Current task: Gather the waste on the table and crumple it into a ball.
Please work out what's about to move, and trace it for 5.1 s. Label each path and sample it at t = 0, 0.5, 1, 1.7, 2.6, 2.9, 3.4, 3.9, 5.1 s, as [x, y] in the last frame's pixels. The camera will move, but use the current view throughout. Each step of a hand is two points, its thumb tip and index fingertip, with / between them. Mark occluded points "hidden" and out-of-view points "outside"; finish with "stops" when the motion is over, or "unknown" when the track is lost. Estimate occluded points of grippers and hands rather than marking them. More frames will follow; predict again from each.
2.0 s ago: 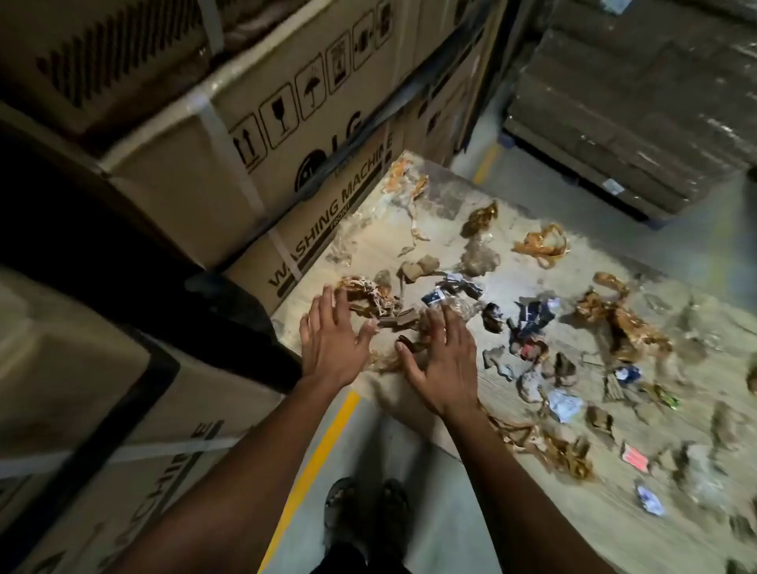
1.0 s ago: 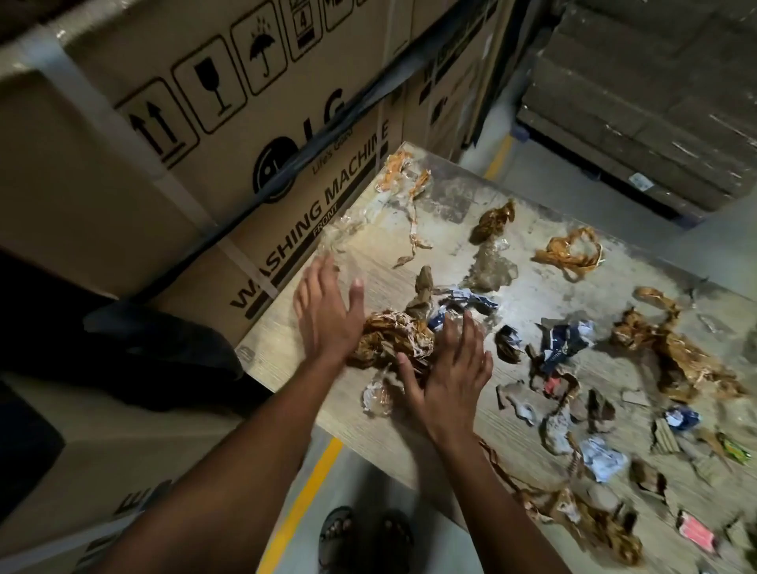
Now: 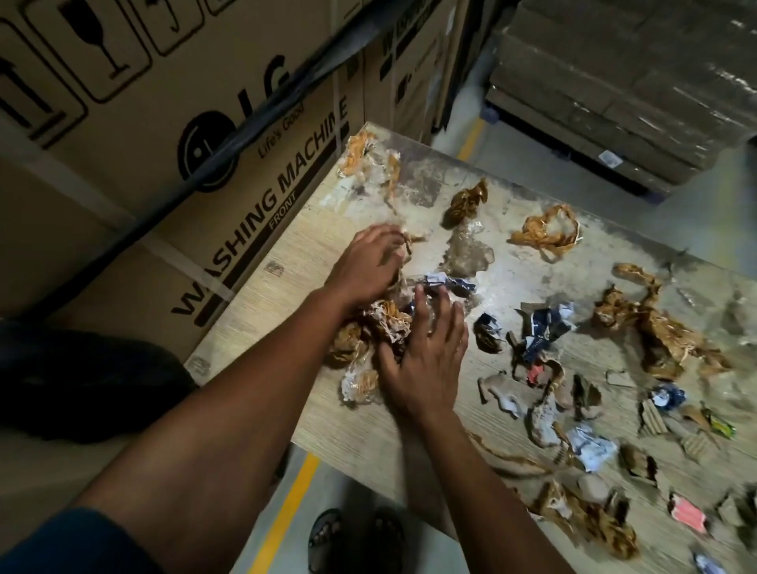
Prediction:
bunch of tape, plastic and cardboard scraps: [378, 329] [387, 328] [387, 323] [380, 315] [362, 305] [381, 310] [379, 325] [382, 324] [431, 319]
left hand: [401, 250]/[404, 240] [395, 276]/[400, 268] [414, 336]/[364, 289] [388, 302]/[372, 291] [370, 277]/[299, 238] [390, 275]/[398, 246] [415, 369]/[369, 271] [397, 356]/[376, 279] [439, 293]/[436, 292]
right hand: [378, 340]/[424, 286] [370, 335]/[403, 280] [401, 316]/[402, 294] [372, 341]/[399, 272] [368, 325]/[386, 304] [362, 323]/[402, 262] [375, 320]/[382, 288] [363, 316]/[382, 285] [458, 296]/[445, 312]

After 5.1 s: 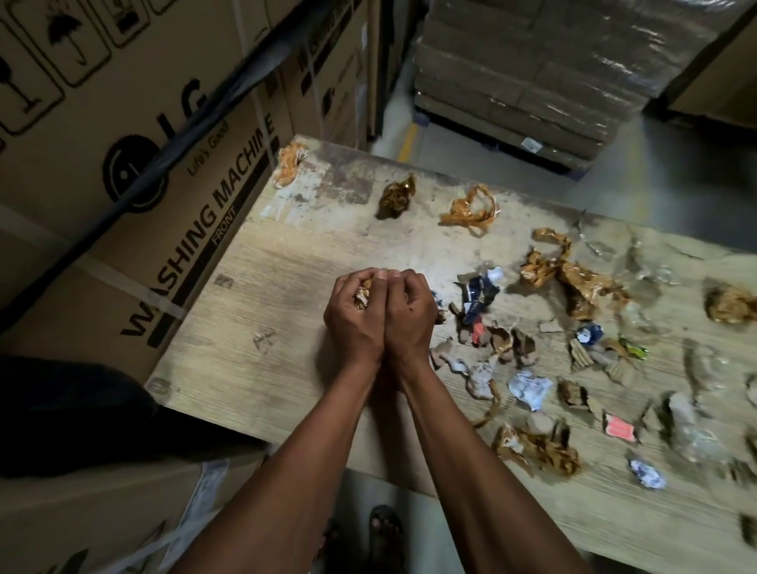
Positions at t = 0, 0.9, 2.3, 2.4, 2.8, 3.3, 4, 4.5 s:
bunch of tape, plastic and cardboard scraps: [374, 298] [544, 320] [532, 324] hidden hidden hidden hidden hidden
small orange tape scrap: [287, 163] [287, 163] [287, 163] [287, 163] [287, 163] [280, 154] [417, 195] hidden
dark brown tape wad: [396, 196] [396, 196] [396, 196] [396, 196] [396, 196] [396, 196] [424, 194] [431, 233]
orange tape loop: [471, 209] [471, 209] [471, 209] [471, 209] [471, 209] [471, 209] [473, 215] [449, 229]
left hand: [377, 273]/[376, 274] [554, 298]/[552, 284] [524, 301]/[534, 273] [508, 292]/[519, 266] [402, 223]/[405, 211] [326, 164]/[297, 140] [429, 187]/[427, 183] [441, 228]/[450, 218]
right hand: [395, 273]/[385, 290] [565, 300]/[557, 296] [584, 278]/[574, 256] [553, 274]/[539, 256] [439, 218]/[441, 209] [389, 175]/[407, 163] [433, 192]/[437, 183] [443, 223]/[446, 219]

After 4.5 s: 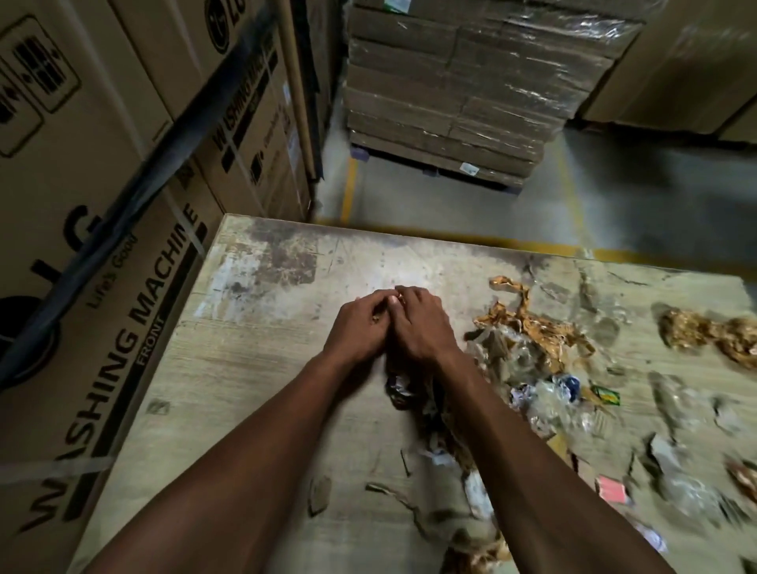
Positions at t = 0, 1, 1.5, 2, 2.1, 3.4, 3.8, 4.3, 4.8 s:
dark brown tape wad: [384, 308] [361, 360] [409, 352] [424, 367] [426, 365] hidden hidden hidden hidden
long twisted brown tape: [473, 554] [473, 554] [473, 554] [473, 554] [473, 554] [473, 554] [473, 554] [480, 521] [519, 491]
crumpled white-blue paper: [649, 537] [649, 537] [649, 537] [649, 537] [649, 537] [649, 537] [649, 537] [649, 537] [665, 543]
dark blue and white wrapper: [456, 364] [456, 364] [456, 364] [456, 364] [456, 364] [456, 364] [545, 427] [570, 406] [570, 406]
left hand: [394, 305]/[401, 291] [388, 403]/[340, 371] [388, 353]/[386, 332] [415, 346]/[428, 342] [417, 343]/[430, 341] [558, 342]/[562, 314] [513, 402]/[492, 358] [509, 546]/[439, 474] [526, 475]/[470, 428]
right hand: [395, 297]/[398, 287] [378, 354]/[373, 336] [439, 349]/[434, 322] [430, 350]/[426, 337] [433, 348]/[427, 335] [584, 356]/[569, 335] [602, 425]/[602, 391] [546, 527]/[592, 484] [581, 498]/[621, 475]

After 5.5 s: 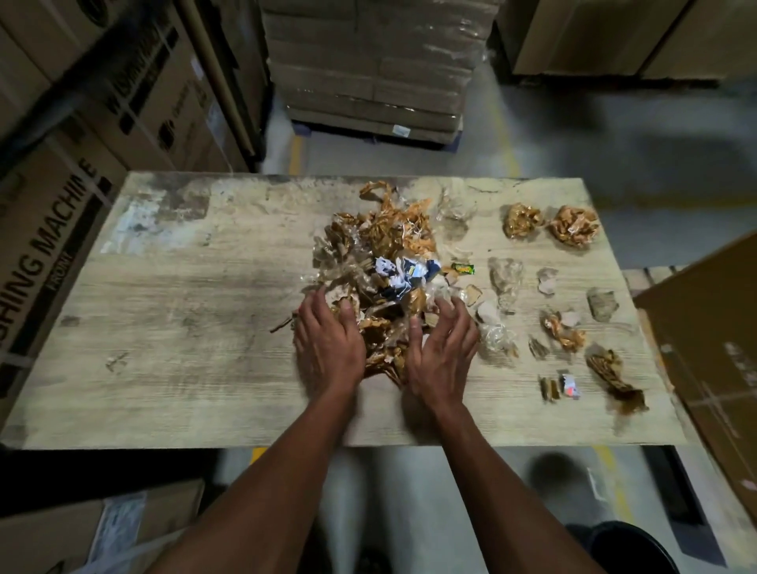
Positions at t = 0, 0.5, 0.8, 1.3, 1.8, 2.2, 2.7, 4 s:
large tangle of brown tape: [390, 227] [402, 217] [408, 236] [403, 242] [379, 234] stops
long twisted brown tape: [386, 359] [392, 389] stops
small brown tape ball: [523, 221] [523, 221] [523, 221] [523, 221] [523, 221] [522, 216] [529, 252] [521, 271]
large brown tape ball: [574, 226] [574, 226] [574, 226] [574, 226] [574, 226] [559, 215] [544, 255] [531, 273]
left hand: [342, 302]/[321, 291] [377, 195]/[368, 191] [401, 174]/[385, 159] [409, 192]/[407, 208] [459, 181]/[453, 174] [528, 214]/[524, 183] [543, 244]/[546, 233] [541, 284]/[520, 247]
right hand: [418, 319]/[439, 303] [426, 215]/[436, 210] [431, 185]/[453, 176] [425, 190]/[425, 211] [484, 187]/[478, 192] [555, 213]/[571, 205] [563, 251]/[565, 227] [588, 269]/[582, 262]

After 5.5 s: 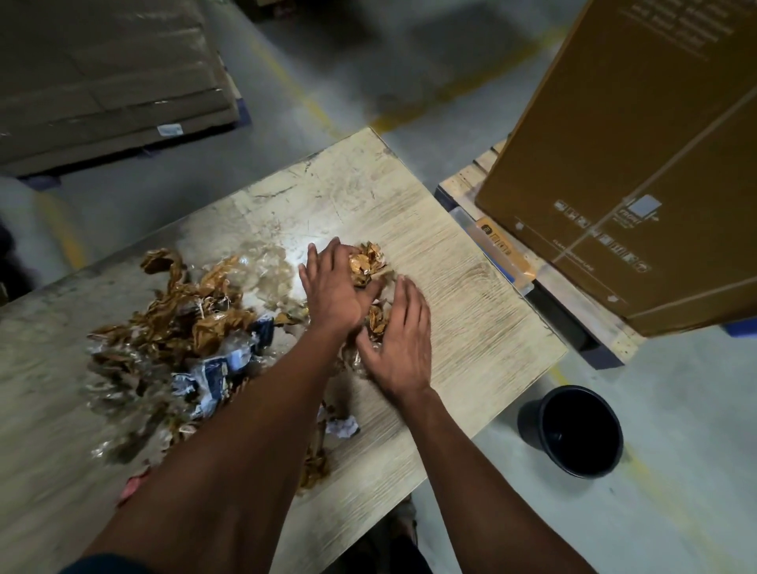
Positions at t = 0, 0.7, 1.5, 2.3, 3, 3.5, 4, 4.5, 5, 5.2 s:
small brown tape ball: [364, 263] [356, 268] [353, 276] [233, 270] hidden hidden hidden hidden hidden hidden
large brown tape ball: [371, 263] [363, 268] [362, 276] [253, 266] hidden hidden hidden hidden hidden hidden
crumpled brown tape scrap: [376, 320] [365, 307] hidden hidden hidden hidden hidden hidden hidden hidden
left hand: [379, 276]/[344, 246] [366, 283]/[352, 263] [349, 254]/[356, 256] [187, 249]/[233, 228] [166, 336]/[158, 312] [180, 340]/[168, 318] [147, 339]/[126, 325] [107, 330]/[81, 328] [145, 326]/[133, 316] [138, 330]/[116, 313]
right hand: [361, 324]/[403, 279] [348, 325]/[388, 268] [383, 259]/[368, 260] [247, 241]/[253, 260] [195, 328]/[199, 297] [192, 337]/[199, 296] [193, 324]/[206, 301] [156, 314]/[180, 265] [137, 312]/[168, 284] [140, 305]/[168, 292]

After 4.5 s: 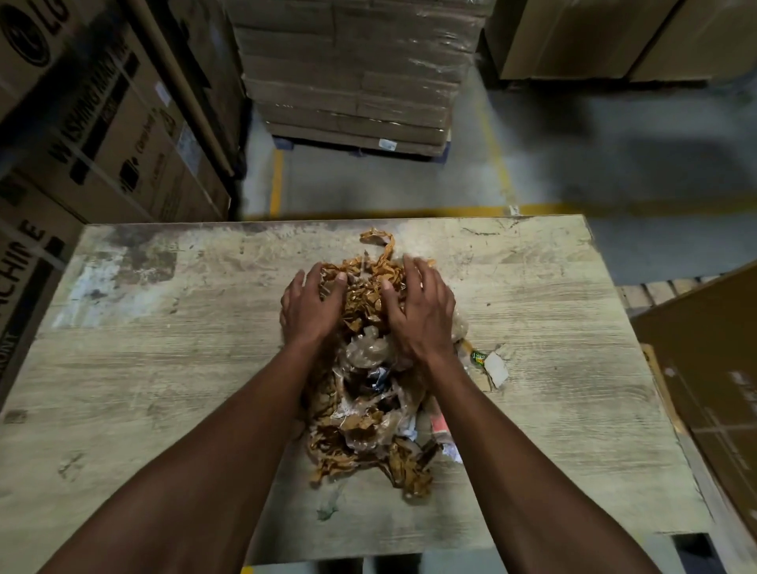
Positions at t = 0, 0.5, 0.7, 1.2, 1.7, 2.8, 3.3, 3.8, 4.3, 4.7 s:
large tangle of brown tape: [369, 288] [364, 284] [365, 282] [379, 281] [377, 277] [380, 279] [381, 279] [380, 282] [380, 273] [380, 275]
long twisted brown tape: [381, 464] [381, 464] [381, 464] [381, 464] [392, 453] [390, 448] [392, 443] [400, 459] stops
pink wrapper: [439, 424] [439, 424] [439, 424] [439, 424] [438, 442] [431, 439] [430, 427] hidden hidden hidden
crumpled white-blue paper: [451, 451] [451, 451] [451, 451] [451, 451] [457, 468] hidden hidden hidden hidden hidden
dark blue and white wrapper: [375, 379] [375, 379] [375, 379] [377, 372] [379, 374] [388, 370] [390, 365] [389, 370] [383, 367] [381, 372]
left hand: [342, 274]/[319, 262] [359, 283]/[350, 272] [356, 284]/[347, 265] [311, 299]/[307, 291] [328, 362]/[315, 345] [330, 425]/[305, 403] [327, 405]/[308, 388] [340, 316]/[325, 300] [378, 288]/[378, 276] [400, 298]/[386, 284]
right hand: [390, 282]/[409, 255] [361, 272]/[379, 262] [367, 268]/[379, 268] [450, 300]/[447, 296] [447, 362]/[462, 341] [419, 432]/[451, 399] [423, 417]/[455, 394] [426, 335]/[450, 316] [417, 286]/[405, 287] [419, 285]/[400, 276]

